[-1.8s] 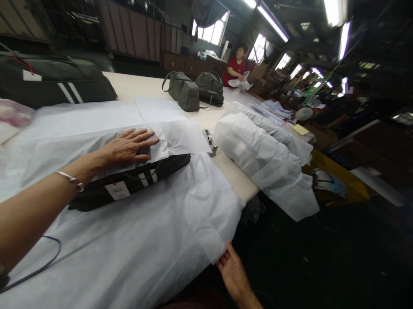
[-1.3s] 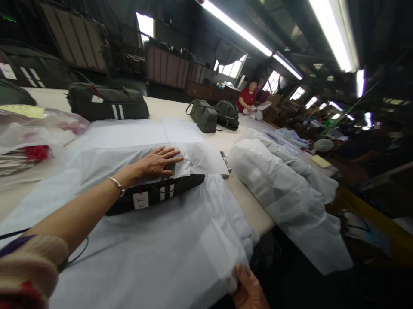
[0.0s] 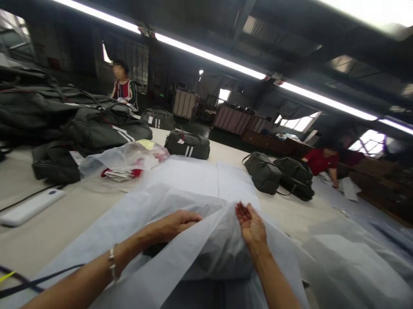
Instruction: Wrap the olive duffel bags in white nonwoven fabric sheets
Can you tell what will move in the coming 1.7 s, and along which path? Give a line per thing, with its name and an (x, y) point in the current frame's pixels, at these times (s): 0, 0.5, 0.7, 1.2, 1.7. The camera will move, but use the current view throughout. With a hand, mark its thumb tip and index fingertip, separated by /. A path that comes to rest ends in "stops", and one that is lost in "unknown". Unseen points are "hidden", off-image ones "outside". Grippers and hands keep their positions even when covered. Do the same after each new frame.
white nonwoven fabric sheet: (197, 240) (194, 242) (190, 243) (197, 232) (199, 228)
left hand: (197, 226)/(203, 228) (131, 284)/(151, 246) (122, 242)/(131, 227) (174, 193)/(175, 176) (175, 185)/(175, 185)

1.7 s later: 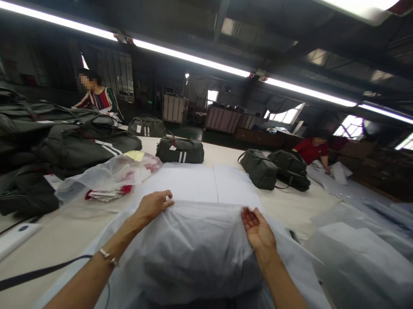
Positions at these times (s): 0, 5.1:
right hand: (253, 211)/(254, 210) (320, 282)/(325, 290)

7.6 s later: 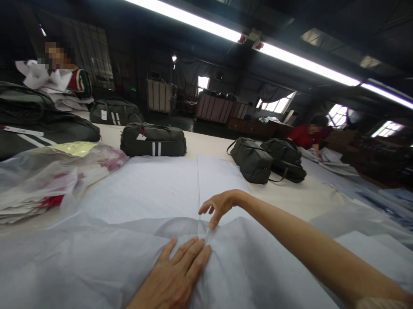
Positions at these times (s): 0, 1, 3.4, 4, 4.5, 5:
white nonwoven fabric sheet: (165, 266) outside outside outside outside outside
small piece of clear tape: hidden hidden hidden hidden outside (74, 262)
left hand: (193, 283)/(210, 250) (158, 263)/(164, 235) (61, 249)/(39, 254) (58, 261)/(52, 266) (71, 253)/(77, 246) (83, 250)/(79, 255)
right hand: (210, 235)/(197, 217) (187, 281)/(192, 239) unknown

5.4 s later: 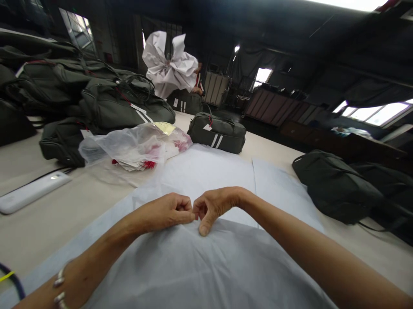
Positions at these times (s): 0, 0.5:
right hand: (204, 239)/(197, 223) (206, 213)/(206, 214)

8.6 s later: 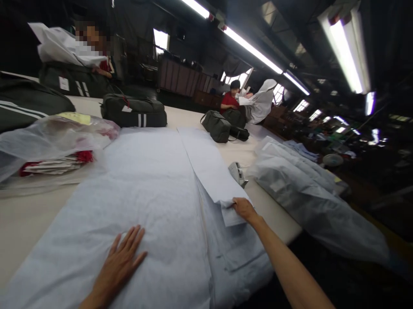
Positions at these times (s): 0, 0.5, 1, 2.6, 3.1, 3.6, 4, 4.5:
white nonwoven fabric sheet: (212, 172) (222, 193) (220, 191) hidden (206, 178) (206, 174) (203, 169) (200, 167)
right hand: (234, 204)/(232, 205) (235, 259)/(233, 238) (233, 238)/(227, 230) unknown

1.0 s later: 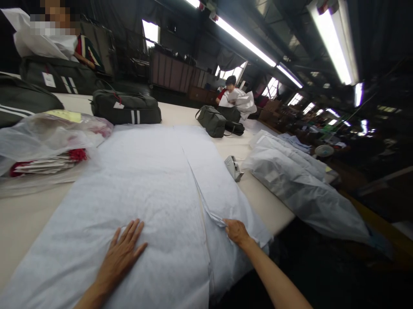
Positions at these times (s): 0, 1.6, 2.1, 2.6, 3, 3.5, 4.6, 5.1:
white nonwoven fabric sheet: (216, 185) hidden (203, 173) (202, 168) (199, 164) (196, 162) stops

